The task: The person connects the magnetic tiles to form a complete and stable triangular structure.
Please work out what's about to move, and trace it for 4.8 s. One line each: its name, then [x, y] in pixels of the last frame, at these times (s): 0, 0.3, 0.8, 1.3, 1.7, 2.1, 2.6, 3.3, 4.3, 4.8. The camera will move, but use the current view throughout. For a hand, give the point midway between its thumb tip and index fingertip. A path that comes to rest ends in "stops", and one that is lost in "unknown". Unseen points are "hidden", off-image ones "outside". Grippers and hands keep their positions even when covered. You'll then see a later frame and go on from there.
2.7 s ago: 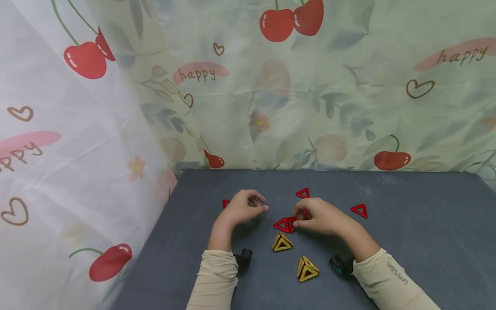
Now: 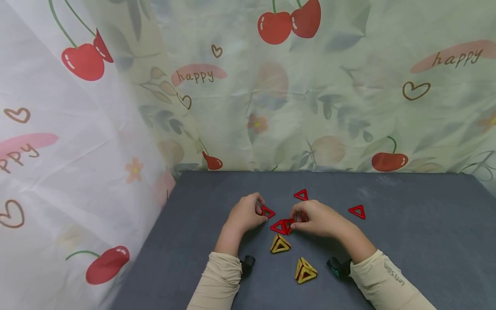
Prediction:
red and yellow triangular magnetic tile: [267, 213] [272, 215] [275, 216] [276, 219] [277, 221] [278, 221] [278, 221] [275, 223] [281, 224] [281, 225]
red and yellow triangular magnetic tile: [288, 225] [288, 225] [287, 224] [285, 223] stops
red and yellow triangular magnetic tile: hidden hidden hidden hidden hidden hidden [308, 214] [303, 221] [292, 224] [291, 225]
left hand: [265, 210] [271, 212] [274, 212] [278, 214] [279, 216] [279, 216] [277, 216] [273, 219] [278, 219] [278, 220]
right hand: [290, 222] [289, 222] [288, 221] [284, 220] [282, 219] [289, 213] [302, 211] [302, 221] [297, 224] [295, 223]

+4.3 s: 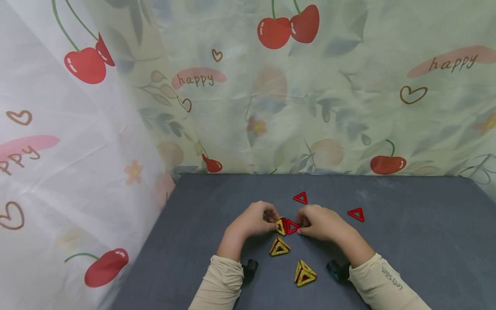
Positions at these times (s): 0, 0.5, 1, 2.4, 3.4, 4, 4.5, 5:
red and yellow triangular magnetic tile: [291, 226] [290, 227] [291, 227] [286, 225] [279, 221] stops
left hand: [278, 222] [277, 222] [277, 223] [277, 223] [270, 218] [275, 210] [304, 210] [325, 214]
right hand: [296, 227] [294, 226] [295, 226] [283, 223] [317, 210] [339, 231] [344, 235] [346, 238]

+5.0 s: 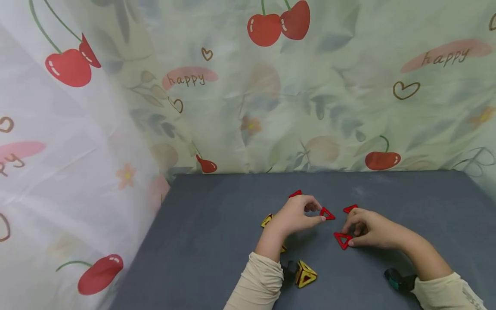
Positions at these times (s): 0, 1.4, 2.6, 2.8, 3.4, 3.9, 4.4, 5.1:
red and yellow triangular magnetic tile: [343, 239] [346, 234] [341, 232] [341, 232] [339, 231] [333, 231] [328, 232] [324, 226]
red and yellow triangular magnetic tile: [326, 214] [326, 218] [331, 234] [331, 233] [331, 234] [328, 239] [324, 240] [322, 237]
left hand: [321, 213] [325, 219] [323, 229] [324, 230] [326, 229] [327, 229] [322, 229] [316, 225]
right hand: [341, 236] [345, 232] [336, 233] [338, 233] [334, 231] [329, 229] [333, 224] [346, 218]

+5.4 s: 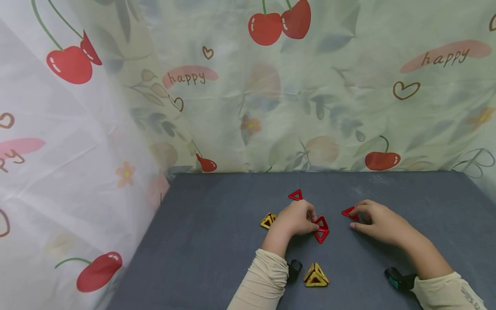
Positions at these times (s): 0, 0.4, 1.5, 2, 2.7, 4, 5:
red and yellow triangular magnetic tile: [350, 214] [345, 221] [332, 236] stops
red and yellow triangular magnetic tile: [296, 195] [296, 195] [296, 195] [296, 195] [296, 195] [297, 193] [300, 205]
left hand: [314, 223] [313, 223] [314, 223] [314, 225] [320, 231] [309, 203] [304, 207]
right hand: [345, 220] [340, 225] [334, 238] [334, 233] [328, 228] stops

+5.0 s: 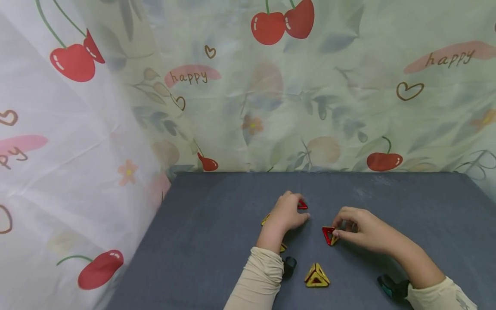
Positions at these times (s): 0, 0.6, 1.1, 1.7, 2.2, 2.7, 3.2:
red and yellow triangular magnetic tile: [301, 205] [305, 215] [317, 229] [321, 231] [323, 231] [331, 229] [331, 228]
left hand: [305, 207] [303, 214] [314, 227] [317, 229] [318, 227] [330, 226] [329, 226]

